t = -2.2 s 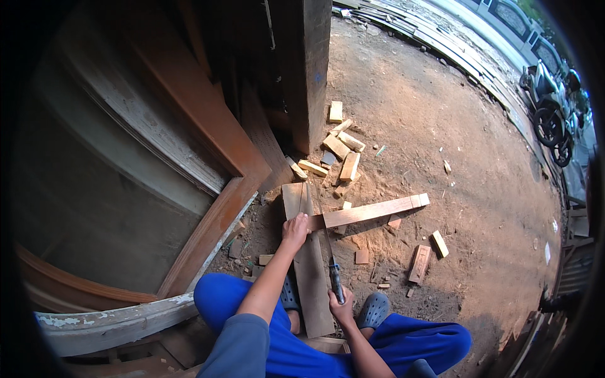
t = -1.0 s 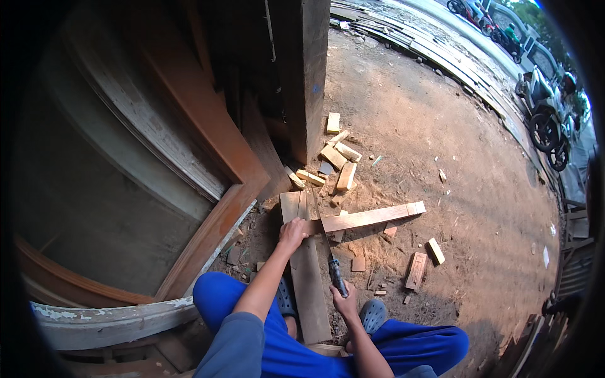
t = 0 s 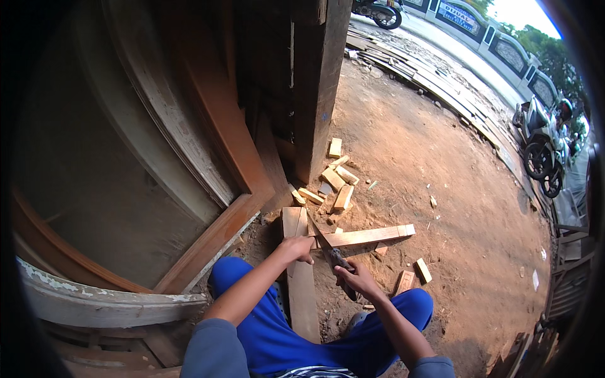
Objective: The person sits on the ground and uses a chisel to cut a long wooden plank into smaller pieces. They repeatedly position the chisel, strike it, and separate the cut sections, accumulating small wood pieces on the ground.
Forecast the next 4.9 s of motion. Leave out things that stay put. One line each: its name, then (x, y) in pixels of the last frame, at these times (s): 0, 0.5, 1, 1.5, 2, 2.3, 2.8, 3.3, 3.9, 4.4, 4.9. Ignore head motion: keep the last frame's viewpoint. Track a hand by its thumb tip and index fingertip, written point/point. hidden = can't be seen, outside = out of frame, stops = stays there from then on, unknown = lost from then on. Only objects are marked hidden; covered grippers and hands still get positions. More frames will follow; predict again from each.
hand saw with dark handle: (330, 249) (354, 223) (337, 194) (342, 195) (341, 195) (343, 196) (358, 206) (383, 223) (408, 210) (410, 210) (418, 211)
left hand: (312, 265)/(311, 240) (320, 273)/(314, 255) (297, 278)/(291, 260) (293, 279)/(286, 261) (290, 281)/(284, 263) (290, 282)/(285, 265) (293, 282)/(287, 265) (330, 255)/(323, 237) (331, 252)/(317, 248) (331, 250)/(322, 237) (326, 254)/(316, 242)
right hand: (337, 267)/(339, 271) (353, 244)/(356, 247) (328, 217)/(335, 225) (331, 216)/(338, 224) (331, 216)/(337, 225) (332, 215)/(338, 223) (341, 219)/(346, 226) (374, 241)/(376, 244) (398, 229)/(401, 234) (403, 236)/(406, 240) (410, 239)/(413, 242)

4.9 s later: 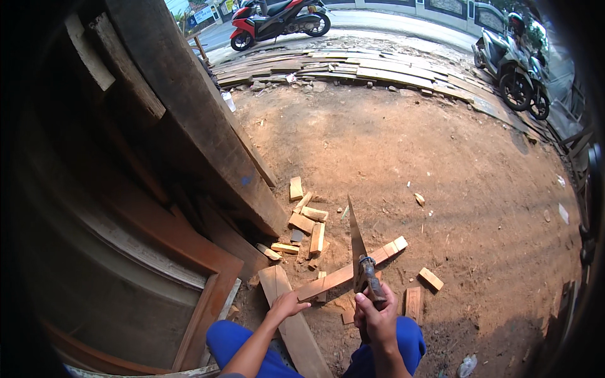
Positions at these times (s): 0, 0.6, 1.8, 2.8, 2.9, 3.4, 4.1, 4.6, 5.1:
left hand: (309, 306)/(297, 296) (305, 315)/(294, 295) (311, 324)/(303, 300) (309, 319)/(303, 302) stops
right hand: (356, 295)/(366, 294) (372, 291)/(379, 290) (361, 294)/(369, 295) (365, 299)/(373, 297) (367, 299)/(374, 298) (370, 299)/(378, 297) (371, 297)/(379, 297) stops

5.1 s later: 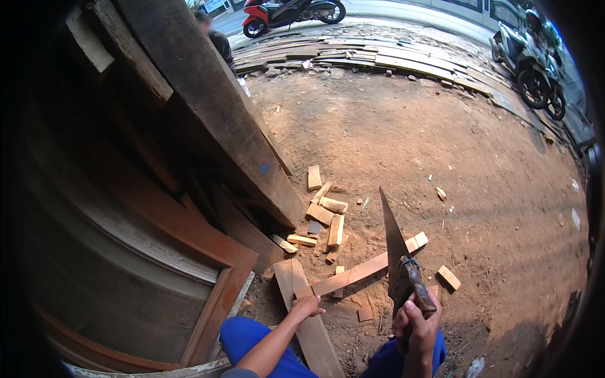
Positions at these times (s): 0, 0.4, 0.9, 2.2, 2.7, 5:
hand saw with dark handle: (400, 260) (400, 260) (403, 259) (415, 261) (421, 261) (355, 309)
right hand: (405, 302)/(413, 300) (409, 301)/(413, 300) (409, 302)/(416, 300) (426, 304)/(427, 306) (429, 302)/(430, 300) (362, 330)/(365, 321)

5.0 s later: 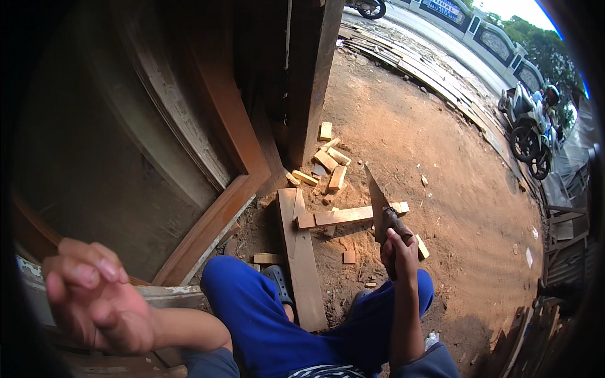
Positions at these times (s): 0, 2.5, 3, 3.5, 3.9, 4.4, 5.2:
hand saw with dark handle: (385, 214) (328, 247) (326, 247) (327, 248) (331, 242) (324, 232) (330, 240)
right hand: (390, 232)/(389, 229) (329, 280)/(334, 282) (328, 280)/(331, 284) (330, 278)/(334, 281) (332, 273)/(334, 278) stops

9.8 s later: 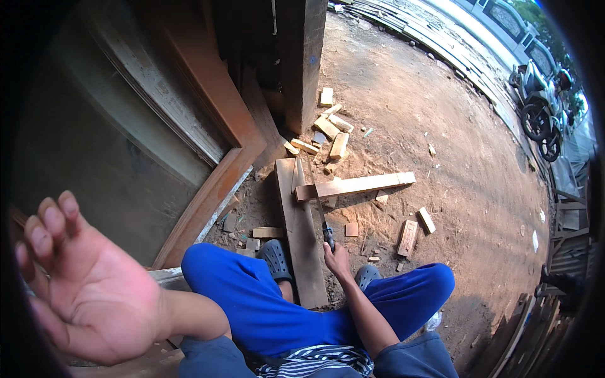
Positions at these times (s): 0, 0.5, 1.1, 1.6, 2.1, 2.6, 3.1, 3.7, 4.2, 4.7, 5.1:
hand saw with dark handle: (322, 216) (323, 213) (324, 225) (325, 212) (324, 200) (324, 223) (324, 207) (324, 202) (326, 220) (326, 208) (329, 219)
left hand: (61, 277)/(56, 215) (308, 206)/(303, 184) (305, 197)/(304, 194) (306, 202)/(305, 193) (306, 203)/(305, 191) (306, 200)/(305, 190) (305, 198)/(304, 188) (306, 200)/(305, 190) (307, 199)/(306, 188) (307, 202)/(307, 191) (309, 202)/(308, 193)
right hand: (326, 242)/(331, 251) (331, 242)/(332, 253) (330, 248)/(330, 260) (330, 239)/(331, 255) (329, 232)/(330, 248) (330, 249)/(332, 264) (329, 234)/(329, 248) (331, 231)/(331, 247) (331, 236)/(332, 253) (331, 231)/(332, 248) (334, 238)/(335, 255)

